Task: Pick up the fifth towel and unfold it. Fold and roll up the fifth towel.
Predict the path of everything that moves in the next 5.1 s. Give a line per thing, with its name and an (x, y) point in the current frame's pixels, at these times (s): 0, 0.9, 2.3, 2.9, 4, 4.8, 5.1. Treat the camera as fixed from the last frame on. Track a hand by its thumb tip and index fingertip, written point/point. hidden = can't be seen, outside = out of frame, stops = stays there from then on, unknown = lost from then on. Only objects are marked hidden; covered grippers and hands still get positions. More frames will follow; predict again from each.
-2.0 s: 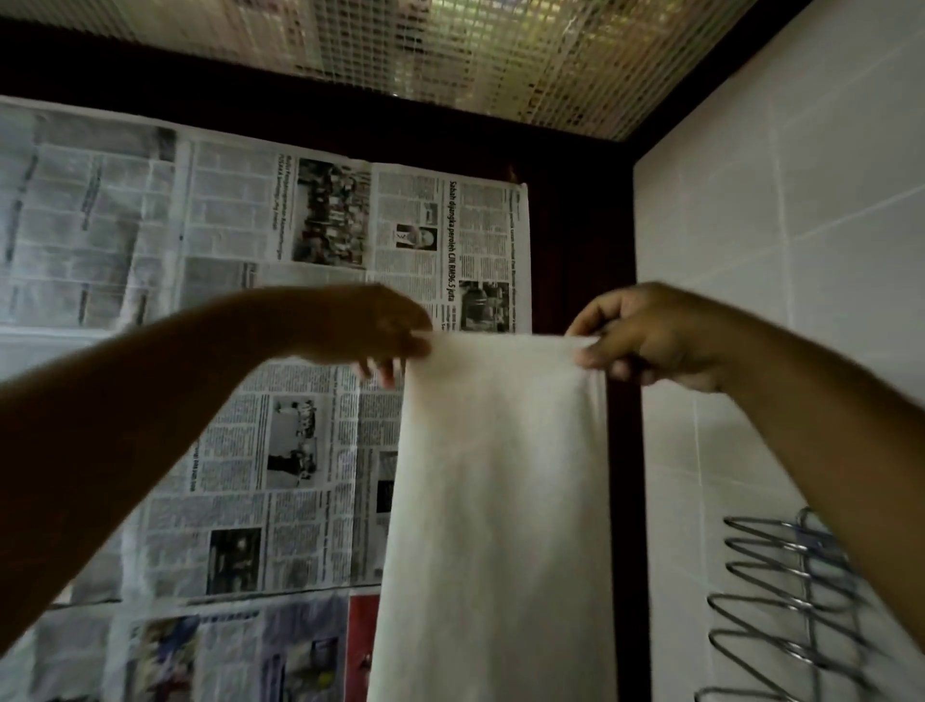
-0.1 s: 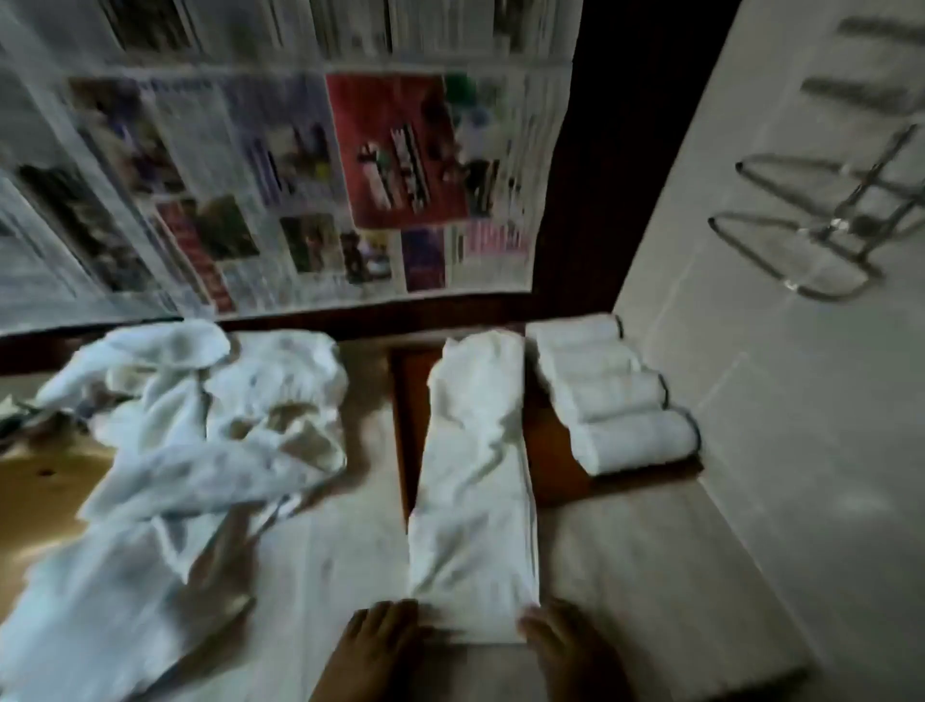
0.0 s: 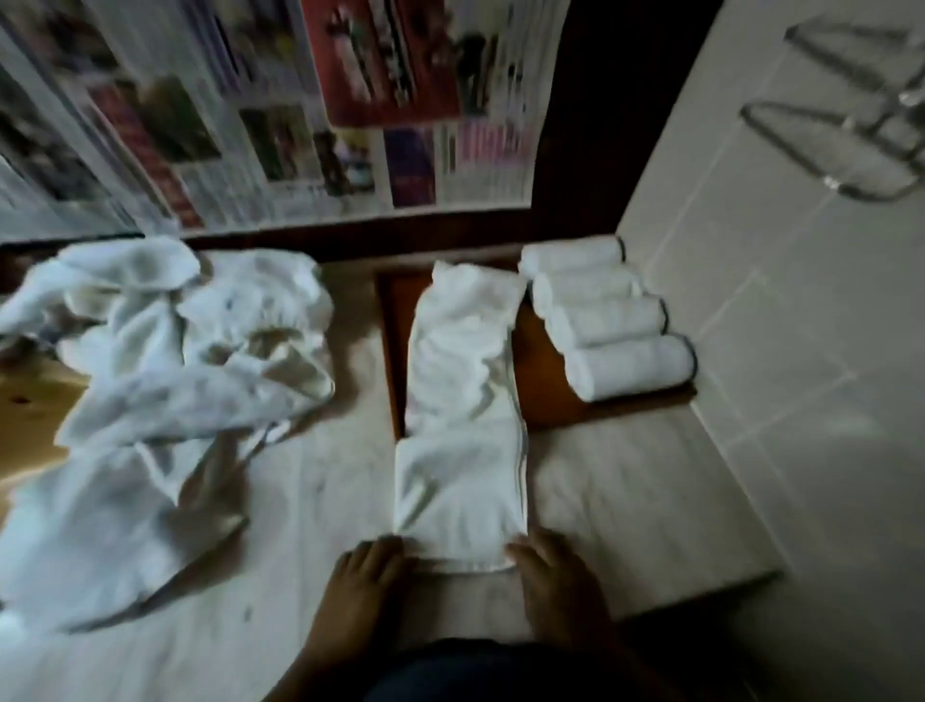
white hand towel: (462, 420) (464, 431) (466, 429) (465, 428) (470, 439) (470, 449) (470, 450)
left hand: (391, 588)/(398, 562) (421, 624)/(427, 609) (391, 586)/(407, 554) (410, 565)/(412, 546) (418, 539)/(413, 533) (404, 583)/(408, 535) (404, 548)/(417, 517)
right hand: (524, 568)/(505, 553) (517, 589)/(509, 591) (501, 566)/(496, 548) (498, 578)/(493, 546) (491, 535)/(492, 532) (485, 547)/(482, 525) (483, 546)/(491, 538)

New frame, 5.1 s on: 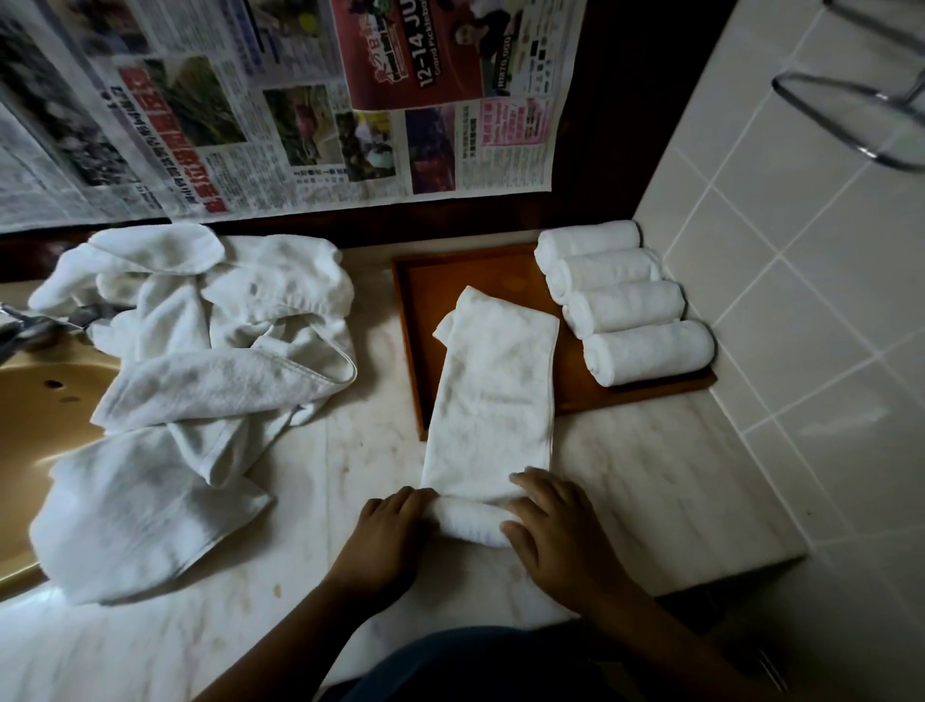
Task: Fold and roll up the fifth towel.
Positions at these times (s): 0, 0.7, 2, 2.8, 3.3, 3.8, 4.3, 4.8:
white hand towel: (491, 427) (494, 427) (489, 457) (490, 470) (491, 477) (491, 477) (489, 483) (487, 485)
left hand: (428, 521)/(440, 492) (447, 489)/(427, 474) (439, 497)/(423, 507) (438, 490)/(429, 514) (456, 588)/(439, 528) (467, 543)/(442, 520) (464, 554)/(453, 520) (472, 569)/(444, 540)
right hand: (506, 520)/(513, 513) (520, 475)/(530, 506) (486, 555)/(500, 516) (488, 577)/(507, 520) (486, 589)/(513, 533) (495, 554)/(522, 539) (498, 569)/(527, 544) (513, 509)/(533, 535)

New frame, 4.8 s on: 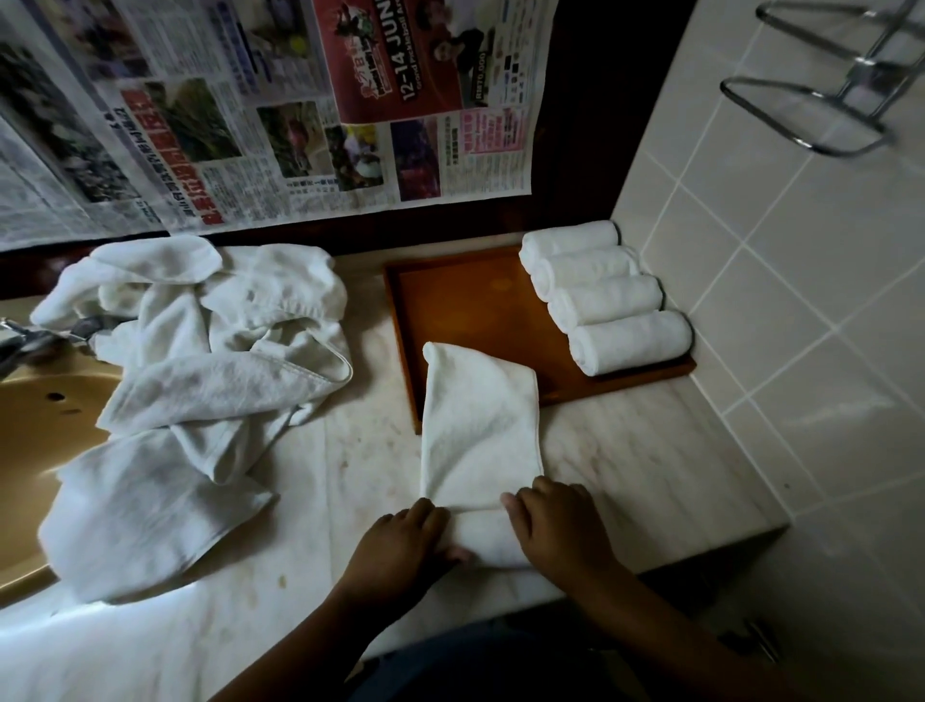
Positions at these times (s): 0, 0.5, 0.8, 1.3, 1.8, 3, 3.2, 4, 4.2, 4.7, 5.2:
white hand towel: (481, 470) (478, 475) (469, 481) (467, 482) (461, 491) (464, 468) (462, 463) (472, 516) (466, 519) (462, 503) (436, 531)
left hand: (470, 548)/(443, 525) (479, 542)/(452, 523) (471, 520)/(435, 521) (473, 565)/(449, 518) (468, 565)/(435, 514) (456, 530)/(433, 480) (466, 503)/(439, 471) (454, 499)/(428, 483) (472, 550)/(443, 511) (382, 470)/(388, 510) (426, 470)/(427, 478)
right hand: (507, 491)/(527, 517) (515, 491)/(524, 519) (511, 525)/(511, 511) (496, 529)/(507, 514) (476, 496)/(499, 517) (491, 446)/(500, 474) (487, 480)/(487, 471) (495, 485)/(512, 516) (491, 490)/(499, 506) (470, 532)/(485, 470) (437, 519)/(445, 517)

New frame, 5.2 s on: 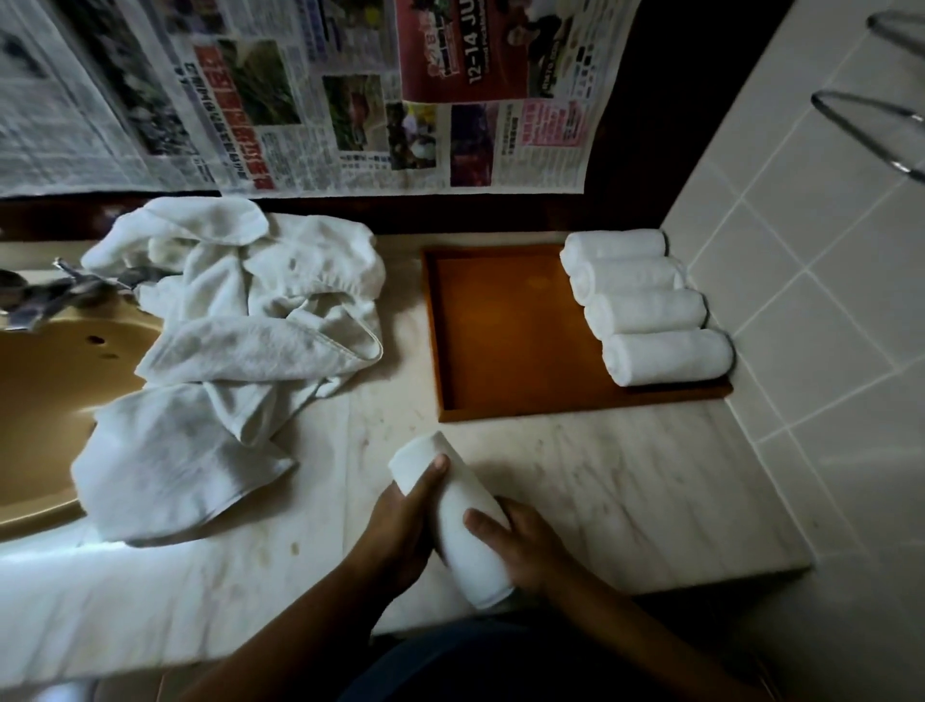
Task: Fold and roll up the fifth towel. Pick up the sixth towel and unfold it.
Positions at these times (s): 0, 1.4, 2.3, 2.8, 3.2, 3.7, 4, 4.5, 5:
white hand towel: (457, 521) (471, 228) (459, 252) stops
white hand towel: (169, 463) (169, 463) (169, 463) (164, 453) outside hidden outside outside outside
left hand: (452, 459)/(448, 467) (446, 257)/(424, 262) (324, 532)/(332, 496) (219, 522)/(173, 489) outside unknown
right hand: (457, 508)/(463, 508) (506, 257)/(521, 260) (423, 487)/(399, 464) (267, 481)/(267, 451) outside unknown

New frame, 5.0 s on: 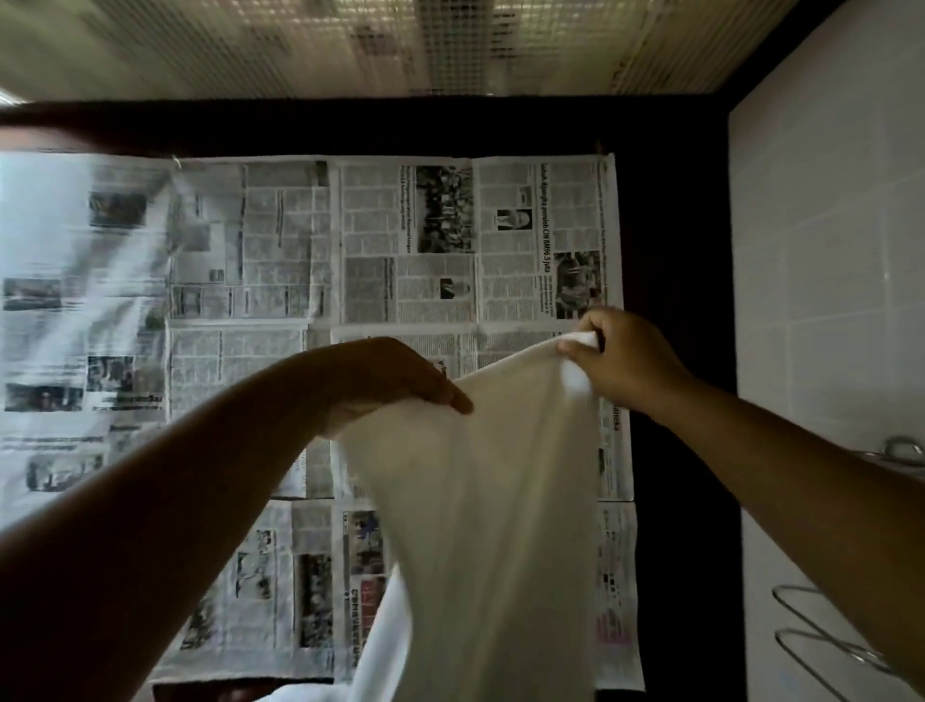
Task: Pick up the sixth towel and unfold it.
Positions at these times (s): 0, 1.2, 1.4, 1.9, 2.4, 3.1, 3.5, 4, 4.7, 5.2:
white hand towel: (491, 528) (500, 521) (520, 517) (568, 558) (595, 547) (606, 595) (598, 602) outside outside outside
left hand: (457, 398)/(466, 402) (416, 374)/(427, 358) (450, 354)/(454, 349) (504, 401)/(505, 394) (533, 383)/(539, 371) (535, 437)/(542, 432) (536, 410)/(542, 403) (542, 541)/(535, 530) outside outside
right hand: (560, 341)/(577, 346) (525, 357)/(552, 360) (569, 361)/(598, 354) (603, 406)/(607, 402) (638, 384)/(638, 375) (643, 444)/(641, 442) (647, 416)/(641, 415) (646, 555)/(654, 584) outside outside

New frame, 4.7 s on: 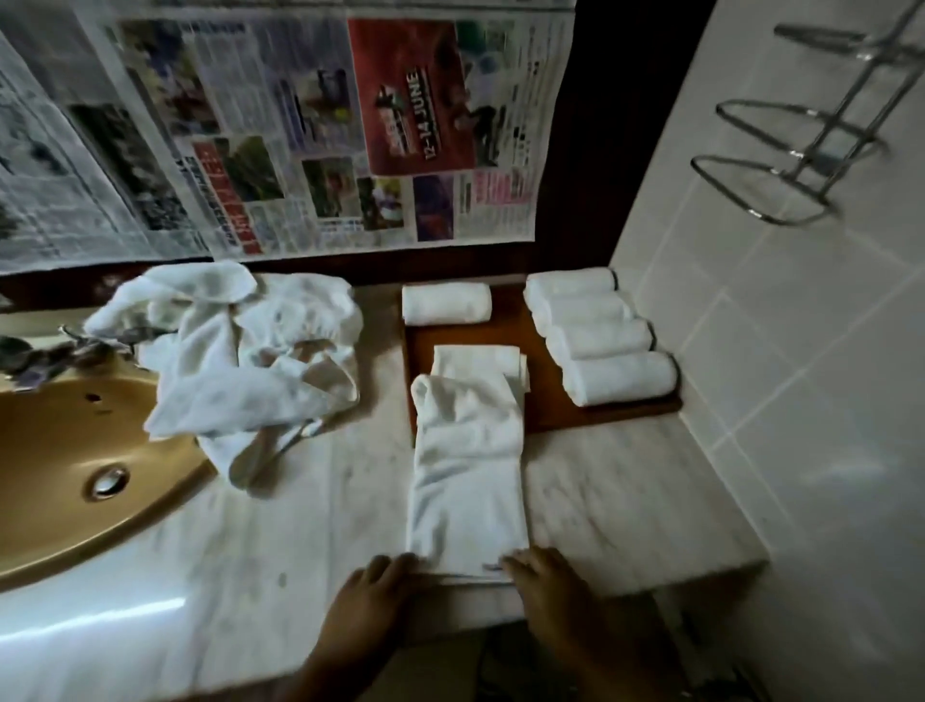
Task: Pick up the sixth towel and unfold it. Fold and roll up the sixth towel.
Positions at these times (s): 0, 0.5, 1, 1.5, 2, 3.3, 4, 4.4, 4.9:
white hand towel: (470, 463) (464, 475) (465, 483) (468, 478) (469, 478) (473, 477) (470, 479) (472, 487) (472, 493)
left hand: (402, 605)/(413, 587) (416, 587)/(405, 600) (412, 639)/(419, 606) (421, 570)/(402, 572) (413, 617)/(419, 573) (418, 611)/(429, 566) (427, 552)/(416, 550) (420, 566)/(405, 558) (432, 586)/(420, 562)
right hand: (521, 583)/(495, 569) (503, 575)/(506, 572) (506, 628)/(503, 594) (503, 575)/(520, 584) (508, 605)/(502, 576) (489, 587)/(497, 582) (487, 561)/(500, 560) (474, 610)/(473, 572) (483, 584)/(494, 582)

